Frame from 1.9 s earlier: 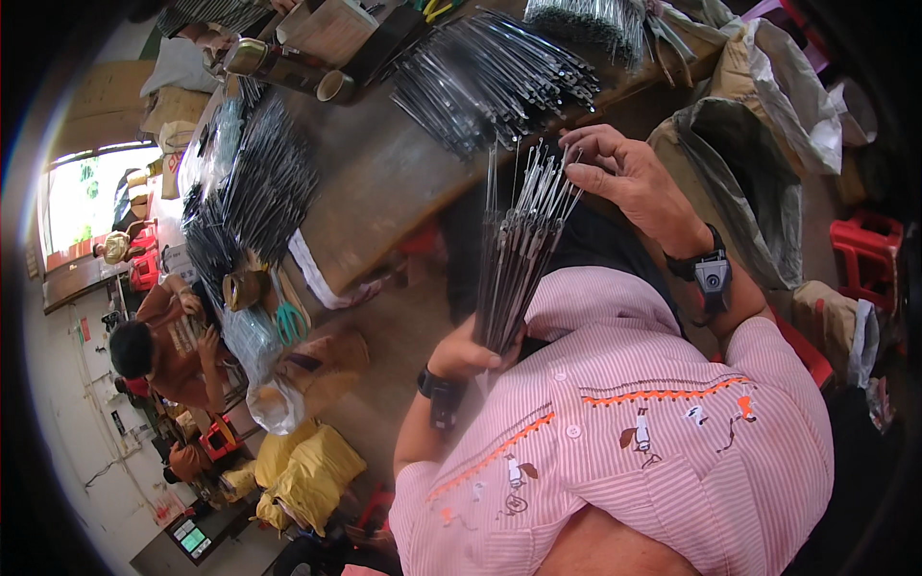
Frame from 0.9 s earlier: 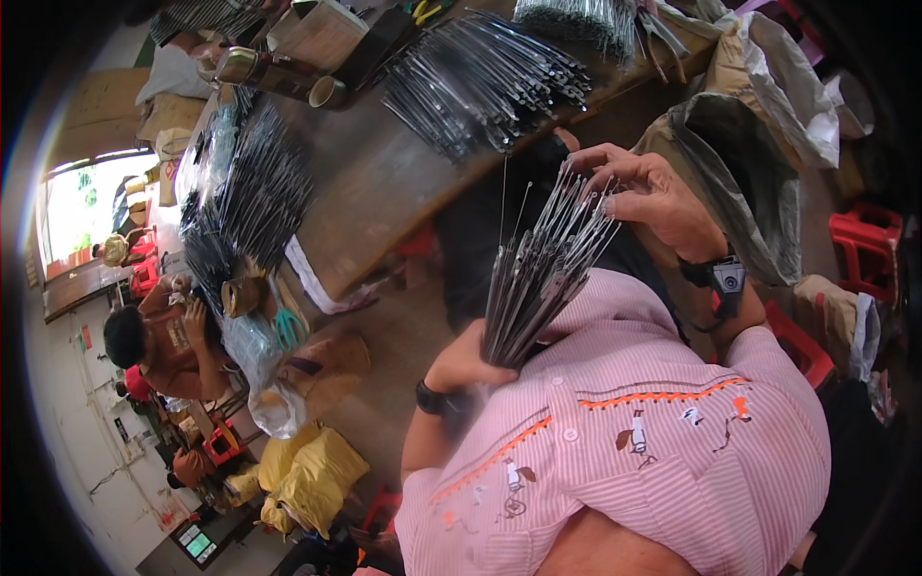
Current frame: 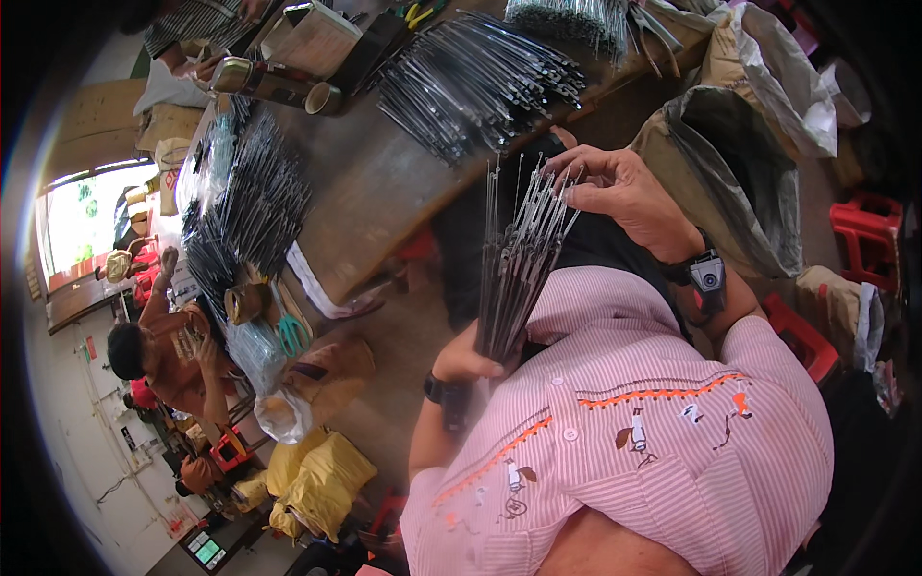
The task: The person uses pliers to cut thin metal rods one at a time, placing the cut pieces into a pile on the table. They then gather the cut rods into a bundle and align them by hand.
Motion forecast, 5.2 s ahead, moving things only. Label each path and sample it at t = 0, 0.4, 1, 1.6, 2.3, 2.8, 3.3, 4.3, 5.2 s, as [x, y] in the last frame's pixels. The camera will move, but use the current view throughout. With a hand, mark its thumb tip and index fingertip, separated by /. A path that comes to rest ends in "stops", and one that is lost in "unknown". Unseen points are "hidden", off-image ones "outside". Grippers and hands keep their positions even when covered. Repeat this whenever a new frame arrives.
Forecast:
bundle of thin metal rods: [519, 265] [516, 262] [515, 261] [524, 266] [516, 265] [519, 263] [527, 266] [494, 265] [512, 267]
left hand: [498, 374]/[519, 333] [496, 371]/[520, 332] [494, 366]/[515, 336] [504, 369]/[532, 317] [501, 367]/[523, 329] [495, 367]/[521, 331] [498, 366]/[528, 324] [475, 375]/[504, 346] [496, 373]/[521, 329]
right hand: [568, 197]/[557, 193] [569, 174]/[560, 172] [561, 191]/[556, 174] [568, 191]/[566, 177] [590, 124]/[573, 118] [589, 101]/[529, 104] [562, 118]/[487, 135] [554, 152]/[545, 145] [544, 165]/[540, 159]

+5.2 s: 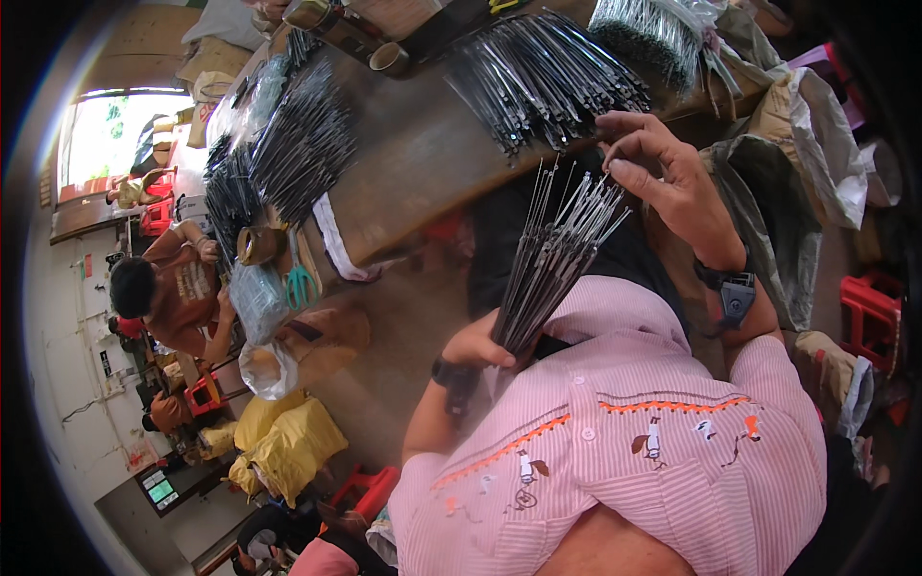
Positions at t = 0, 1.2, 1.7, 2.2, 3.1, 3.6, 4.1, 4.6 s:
right hand: [614, 168]/[608, 162] [597, 184]/[598, 179] [622, 161]/[614, 166] [602, 188]/[605, 187] [599, 167]/[603, 164] [619, 200]/[622, 192] [605, 204]/[605, 202] [603, 194]/[611, 188]

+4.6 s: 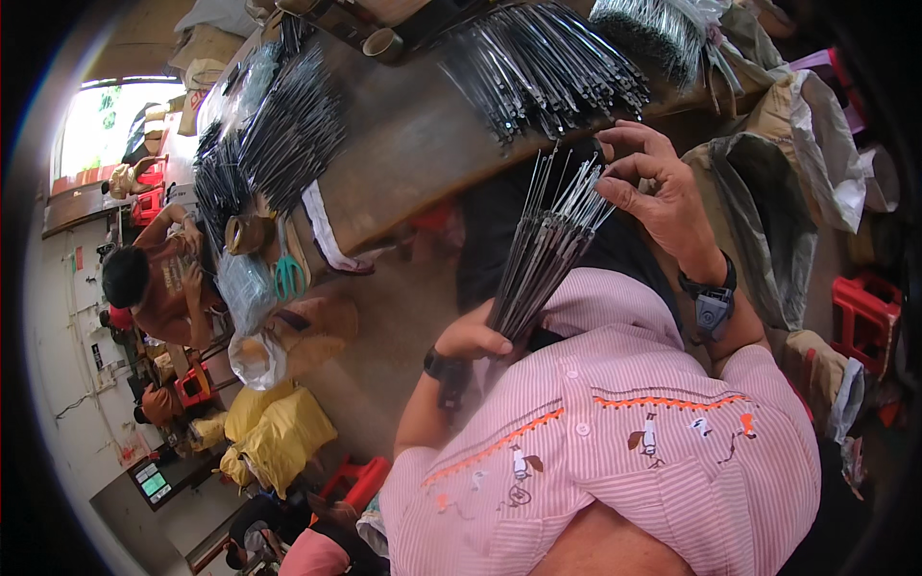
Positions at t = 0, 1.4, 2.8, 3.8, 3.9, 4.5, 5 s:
left hand: [509, 348]/[540, 312] [512, 341]/[513, 306] [505, 339]/[501, 300] [506, 337]/[504, 294] [508, 336]/[504, 297] [514, 339]/[517, 296] [511, 342]/[512, 299]
right hand: [600, 187]/[609, 180] [646, 170]/[632, 160] [607, 188]/[608, 185] [624, 217]/[625, 209] [623, 218]/[624, 211] [637, 200]/[631, 195] [637, 211]/[626, 193]

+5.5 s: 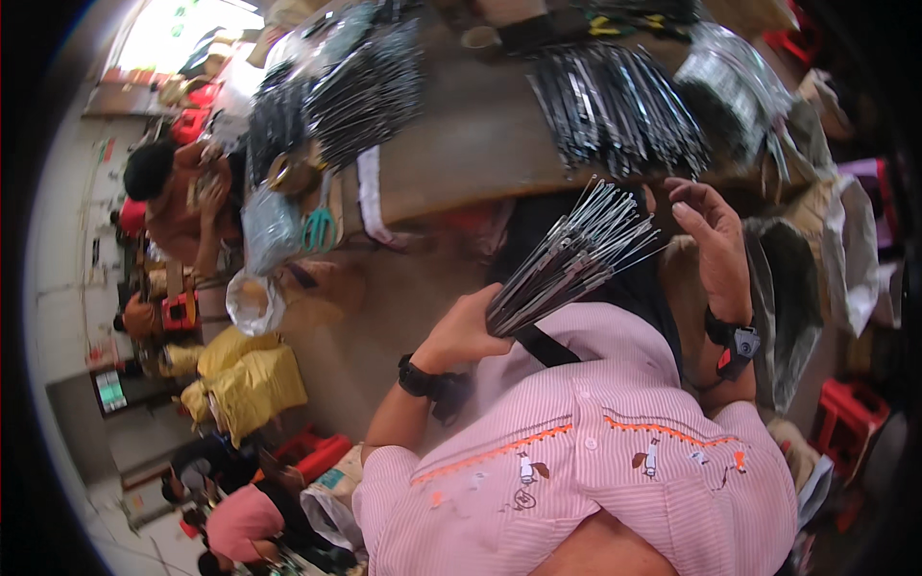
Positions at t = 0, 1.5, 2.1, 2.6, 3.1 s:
bundle of thin metal rods: [559, 268] [374, 152] stops
left hand: [508, 341]/[507, 308] [338, 189]/[331, 171] [339, 186]/[339, 163] [335, 174]/[336, 155] [336, 174]/[333, 154]
right hand: [675, 207]/[670, 192] [490, 190]/[486, 150] unknown

